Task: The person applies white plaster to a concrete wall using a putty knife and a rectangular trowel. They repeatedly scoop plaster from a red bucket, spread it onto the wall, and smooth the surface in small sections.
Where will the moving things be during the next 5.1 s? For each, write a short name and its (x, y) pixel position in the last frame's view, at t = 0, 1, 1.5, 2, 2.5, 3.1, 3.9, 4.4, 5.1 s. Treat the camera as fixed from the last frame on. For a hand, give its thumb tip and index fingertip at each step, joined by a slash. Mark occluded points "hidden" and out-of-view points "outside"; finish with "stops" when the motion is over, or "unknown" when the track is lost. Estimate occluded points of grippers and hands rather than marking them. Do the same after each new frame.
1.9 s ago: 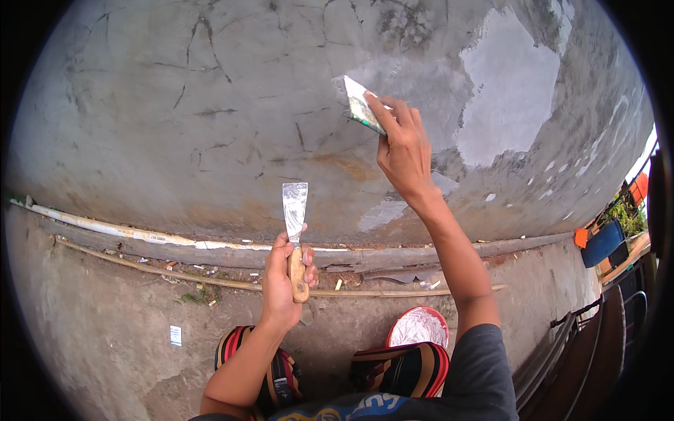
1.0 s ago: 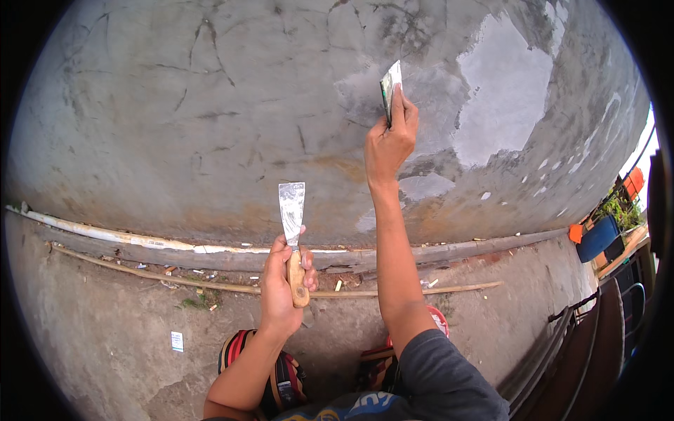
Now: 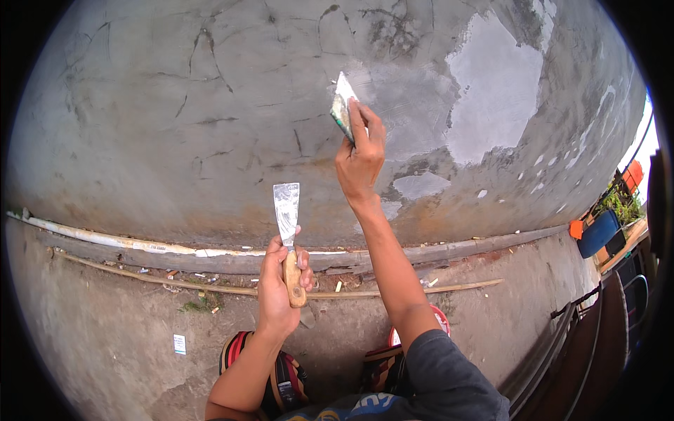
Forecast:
putty knife with wooden handle: (290, 243) (292, 246) (298, 246) (293, 243) (267, 241) (240, 242) (352, 275) (342, 247) (337, 246)
rectangular metal trowel with green edge: (345, 106) (309, 151) (299, 102) (290, 108) (379, 94) (360, 105) (403, 248) (358, 270) (361, 279)
left hand: (282, 246)/(297, 227) (284, 248)/(301, 230) (291, 249)/(307, 231) (284, 246)/(300, 229) (258, 251)/(269, 227) (238, 252)/(243, 224) (349, 277)/(347, 266) (367, 291)/(350, 280) (355, 284)/(334, 275)
right hand: (350, 137)/(352, 99) (320, 165)/(307, 134) (294, 132)/(302, 90) (293, 133)/(295, 94) (365, 117)/(384, 84) (356, 129)/(356, 110) (401, 259)/(402, 243) (369, 275)/(358, 273) (344, 299)/(338, 284)

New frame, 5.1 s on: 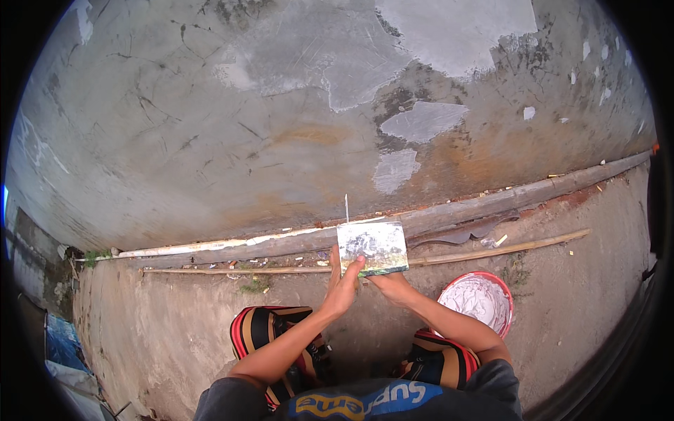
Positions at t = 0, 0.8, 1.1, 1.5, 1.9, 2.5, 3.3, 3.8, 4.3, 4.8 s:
putty knife with wooden handle: (347, 214) (392, 251) (387, 248) (385, 251) (381, 252) (376, 250) (390, 254) (379, 253) (371, 239) (368, 243)
rectangular metal trowel with green edge: (373, 247) (313, 225) (313, 226) (315, 228) (313, 228) (326, 236) (316, 232) (309, 230) (355, 264) (351, 265)
left hand: (356, 255)/(347, 246) (316, 236)/(309, 220) (317, 236)/(311, 220) (320, 240)/(313, 223) (317, 238)/(312, 223) (331, 249)/(329, 236) (318, 241)/(312, 228) (312, 235)/(305, 222) (353, 266)/(349, 255) (349, 265)/(345, 256)
right hand: (358, 271)/(357, 254) (406, 267)/(396, 248) (403, 265)/(392, 247) (402, 269)/(389, 251) (399, 267)/(386, 251) (393, 268)/(378, 249) (399, 258)/(398, 258) (387, 263)/(385, 242) (380, 252)/(378, 232) (387, 262)/(372, 242)

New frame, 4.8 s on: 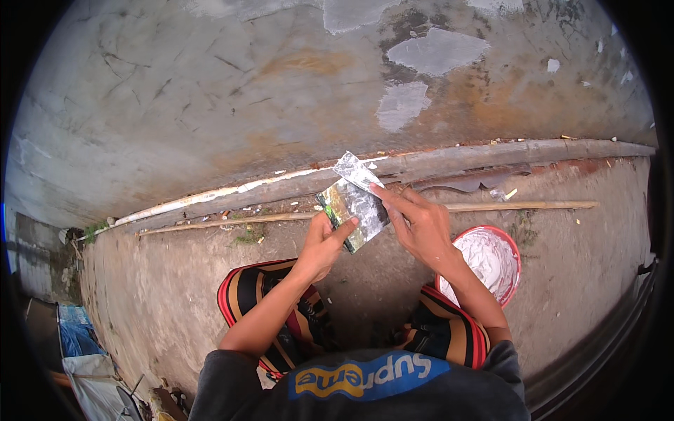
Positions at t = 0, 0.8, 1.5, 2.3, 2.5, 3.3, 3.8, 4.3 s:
putty knife with wooden handle: (375, 187) (381, 195) (375, 188) (373, 193) (378, 194) (386, 199) (394, 182) (423, 174)
rectangular metal trowel with green edge: (354, 212) (332, 189) (347, 203) (338, 197) (335, 196) (309, 175) (325, 199) (364, 191)
left hand: (351, 213)/(347, 201) (336, 202)/(335, 197) (341, 206)/(337, 203) (336, 204)/(331, 195) (338, 207)/(331, 192) (316, 186)/(304, 172) (311, 191)/(327, 191) (319, 186)/(368, 211)
right hand: (396, 210)/(379, 186) (395, 211)/(381, 189) (391, 211)/(377, 191) (389, 219)/(376, 195) (393, 215)/(379, 189) (405, 220)/(389, 196) (393, 197)/(400, 164) (402, 188)/(407, 194)

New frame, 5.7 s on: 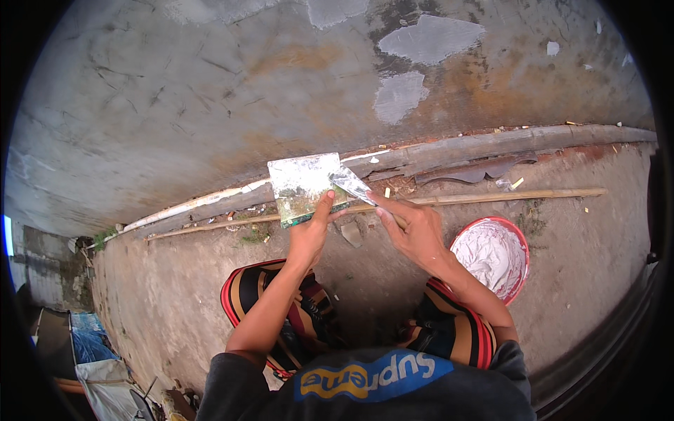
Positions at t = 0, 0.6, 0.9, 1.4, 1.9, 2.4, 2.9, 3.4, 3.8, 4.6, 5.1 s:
putty knife with wooden handle: (370, 197) (382, 195) (380, 196) (379, 197) (376, 194) (377, 194) (395, 183) (385, 199) (374, 200) (378, 195) (378, 194)
rectangular metal trowel with green edge: (307, 189) (308, 185) (310, 189) (316, 193) (335, 203) (342, 204) (324, 196) (312, 192) (325, 199) (340, 213) (334, 211)
left hand: (336, 193)/(327, 195) (328, 196)/(316, 189) (330, 203)/(319, 192) (336, 211)/(325, 193) (345, 219)/(336, 199) (355, 228)/(345, 203) (337, 202)/(331, 199) (326, 201)/(313, 188) (334, 202)/(323, 192) (351, 222)/(339, 203) (349, 222)/(337, 202)
right hand: (383, 211)/(375, 190) (398, 209)/(387, 189) (397, 211)/(384, 191) (399, 215)/(383, 195) (398, 212)/(380, 191) (394, 210)/(379, 189) (401, 194)/(395, 187) (400, 212)/(384, 199) (395, 212)/(377, 199) (394, 209)/(378, 195) (392, 207)/(377, 191)

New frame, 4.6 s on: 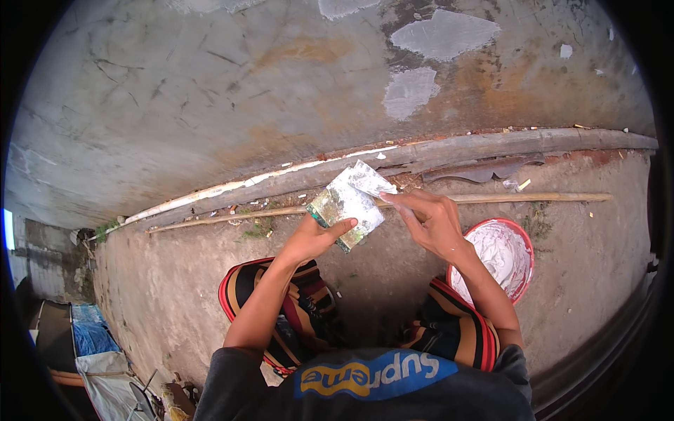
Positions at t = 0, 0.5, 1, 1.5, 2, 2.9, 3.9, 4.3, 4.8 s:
putty knife with wooden handle: (385, 192) (386, 191) (383, 195) (399, 188) (392, 191) (392, 194) (391, 186) (362, 209) (350, 214)
rectangular metal trowel with green edge: (345, 209) (339, 207) (321, 190) (315, 185) (319, 189) (339, 204) (331, 199) (339, 205) (333, 198)
left hand: (357, 219)/(344, 199) (354, 220)/(342, 198) (340, 201)/(328, 189) (326, 194)/(316, 183) (331, 196)/(320, 188) (352, 218)/(339, 195) (346, 206)/(340, 200) (352, 214)/(348, 198) (341, 212)/(340, 195)
right hand: (402, 207)/(386, 192) (400, 205)/(385, 188) (397, 213)/(381, 193) (405, 199)/(398, 172) (400, 203)/(392, 175) (396, 205)/(390, 175) (399, 198)/(392, 175) (376, 227)/(358, 204) (368, 234)/(350, 212)

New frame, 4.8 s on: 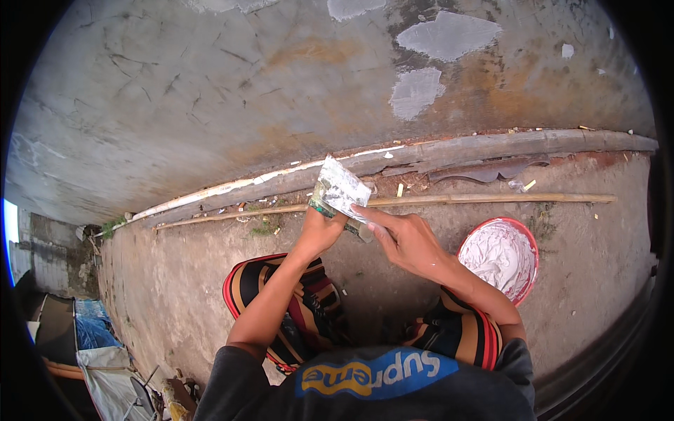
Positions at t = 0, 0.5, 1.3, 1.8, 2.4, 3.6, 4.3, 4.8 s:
putty knife with wooden handle: (358, 210) (363, 202) (367, 201) (368, 200) (370, 190) (358, 200) (355, 209) (360, 197)
rectangular metal trowel with green edge: (341, 196) (342, 208) (348, 206) (347, 204) (347, 201) (323, 176) (322, 172) (327, 173)
left hand: (349, 210)/(348, 194) (349, 215)/(349, 199) (356, 214)/(355, 198) (358, 214)/(354, 198) (362, 212)/(356, 201) (311, 168)/(330, 161) (317, 169)/(332, 165) (320, 173)/(332, 166)
right hand: (375, 230)/(359, 208) (368, 221)/(352, 196) (375, 218)/(360, 192) (377, 210)/(363, 186) (375, 212)/(361, 190) (372, 218)/(359, 193) (371, 215)/(359, 190) (374, 204)/(363, 179)

